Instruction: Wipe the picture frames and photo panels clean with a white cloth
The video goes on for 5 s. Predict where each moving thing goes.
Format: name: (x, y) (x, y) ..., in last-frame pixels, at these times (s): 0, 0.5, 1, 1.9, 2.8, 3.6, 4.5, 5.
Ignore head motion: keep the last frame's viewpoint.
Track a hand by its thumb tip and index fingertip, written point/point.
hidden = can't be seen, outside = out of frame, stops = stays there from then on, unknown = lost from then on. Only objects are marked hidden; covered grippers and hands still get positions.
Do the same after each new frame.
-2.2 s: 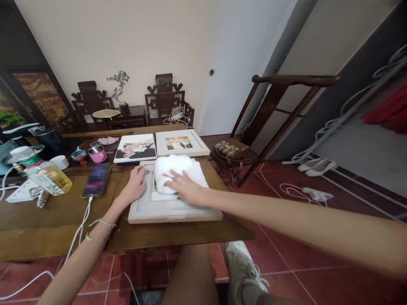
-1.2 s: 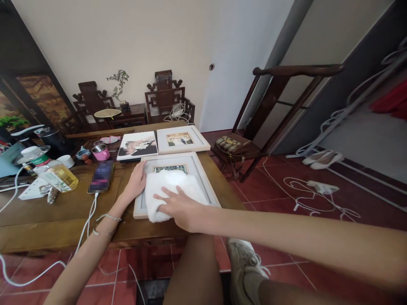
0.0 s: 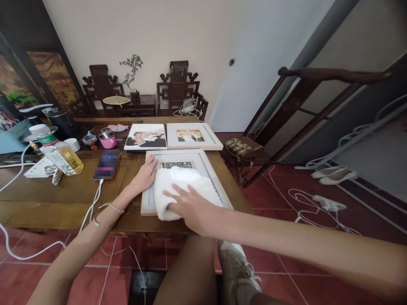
white fluffy cloth: (181, 190) (175, 147) (198, 152) (193, 172) (190, 164) (193, 192) (208, 201) (196, 152)
left hand: (155, 168)/(160, 160) (154, 170)/(161, 163) (150, 169)/(156, 165) (154, 180)/(160, 170) (147, 184)/(159, 168) (146, 179)/(157, 170) (146, 183)/(159, 171) (145, 184)/(159, 172)
right hand: (190, 215)/(168, 209) (184, 158)/(171, 157) (203, 159)/(192, 162) (201, 191)/(180, 185) (199, 180)/(180, 177) (192, 211)/(183, 213) (203, 226)/(197, 228) (204, 167)/(185, 165)

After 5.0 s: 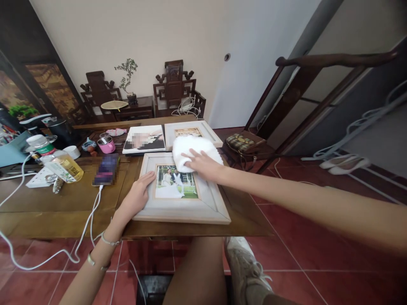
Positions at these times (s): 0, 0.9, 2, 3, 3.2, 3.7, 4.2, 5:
white fluffy cloth: (194, 152) (191, 153) (199, 182) (190, 194) (181, 203) (182, 165) (180, 158) (210, 192)
left hand: (145, 188)/(159, 176) (145, 187)/(158, 181) (146, 187)/(156, 173) (146, 189)/(156, 173) (147, 188)/(157, 174) (146, 189)/(157, 173) (154, 182)/(155, 169) (152, 185)/(157, 173)
right hand: (203, 167)/(184, 166) (204, 164)/(181, 164) (204, 210)/(183, 201) (196, 224)/(174, 214) (186, 234)/(163, 224) (183, 185)/(167, 181) (180, 181)/(165, 174) (212, 219)/(201, 219)

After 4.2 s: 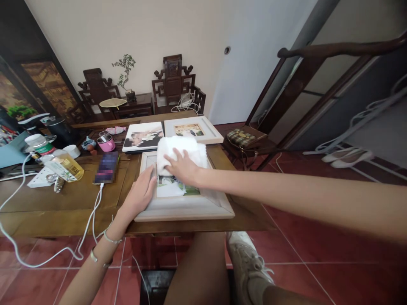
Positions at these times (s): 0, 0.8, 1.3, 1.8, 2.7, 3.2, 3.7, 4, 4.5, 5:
white fluffy cloth: (181, 155) (211, 189) (164, 151) (204, 154) (201, 152) (200, 195) (197, 162) (205, 198) (197, 165) (201, 172)
left hand: (154, 179)/(155, 167) (153, 182)/(157, 170) (146, 188)/(159, 172) (153, 182)/(157, 171) stops
right hand: (181, 178)/(165, 171) (213, 215)/(202, 215) (170, 165)/(160, 165) (205, 167)/(200, 170) (205, 167)/(190, 164) (200, 225)/(182, 214) (200, 179)/(185, 177) (215, 224)/(193, 225) (201, 184)/(185, 181) (215, 192)/(192, 190)

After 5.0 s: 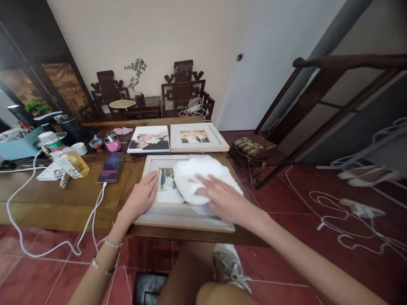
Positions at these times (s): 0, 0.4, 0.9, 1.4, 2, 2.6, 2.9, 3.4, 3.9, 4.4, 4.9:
white fluffy cloth: (203, 179) (219, 183) (203, 166) (191, 194) (197, 187) (192, 156) (190, 192) (194, 167) (195, 192) (199, 157) (200, 197)
right hand: (216, 201)/(193, 197) (230, 208)/(206, 204) (203, 182)/(189, 174) (192, 219)/(173, 209) (191, 211)/(176, 203) (193, 174)/(174, 165) (189, 213)/(171, 207) (195, 183)/(177, 175) (191, 211)/(180, 215) (200, 171)/(183, 164) (204, 217)/(187, 220)

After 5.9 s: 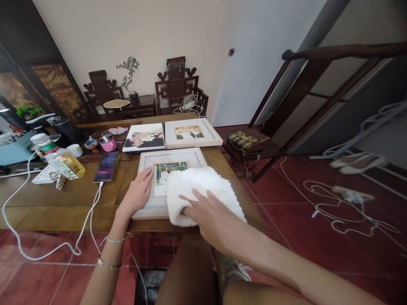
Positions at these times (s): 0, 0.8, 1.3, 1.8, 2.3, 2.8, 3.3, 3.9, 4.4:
white fluffy cloth: (202, 196) (199, 195) (187, 148) (192, 210) (196, 155) (183, 194) (169, 168) (208, 180) (164, 155)
left hand: (152, 182)/(156, 171) (152, 182)/(156, 170) (152, 182)/(156, 171) (152, 182)/(156, 171) (152, 182)/(156, 171) (152, 181)/(156, 171) (146, 173)/(150, 164) (155, 184)/(158, 173) (155, 184)/(159, 174)
right hand: (203, 222)/(183, 216) (198, 222)/(176, 214) (186, 164)/(172, 156) (196, 231)/(171, 230) (196, 170)/(180, 164) (192, 215)/(168, 212) (160, 186)/(151, 183) (225, 200)/(206, 203) (169, 167)/(153, 166)

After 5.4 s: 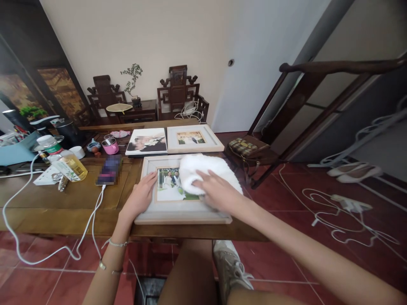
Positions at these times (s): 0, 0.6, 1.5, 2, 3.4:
white fluffy cloth: (206, 174) (208, 196) (206, 194) (195, 157) (192, 214)
right hand: (211, 191)/(192, 184) (213, 219)/(191, 214) (216, 216)/(197, 217) (192, 174)/(180, 161) (199, 238)/(172, 239)

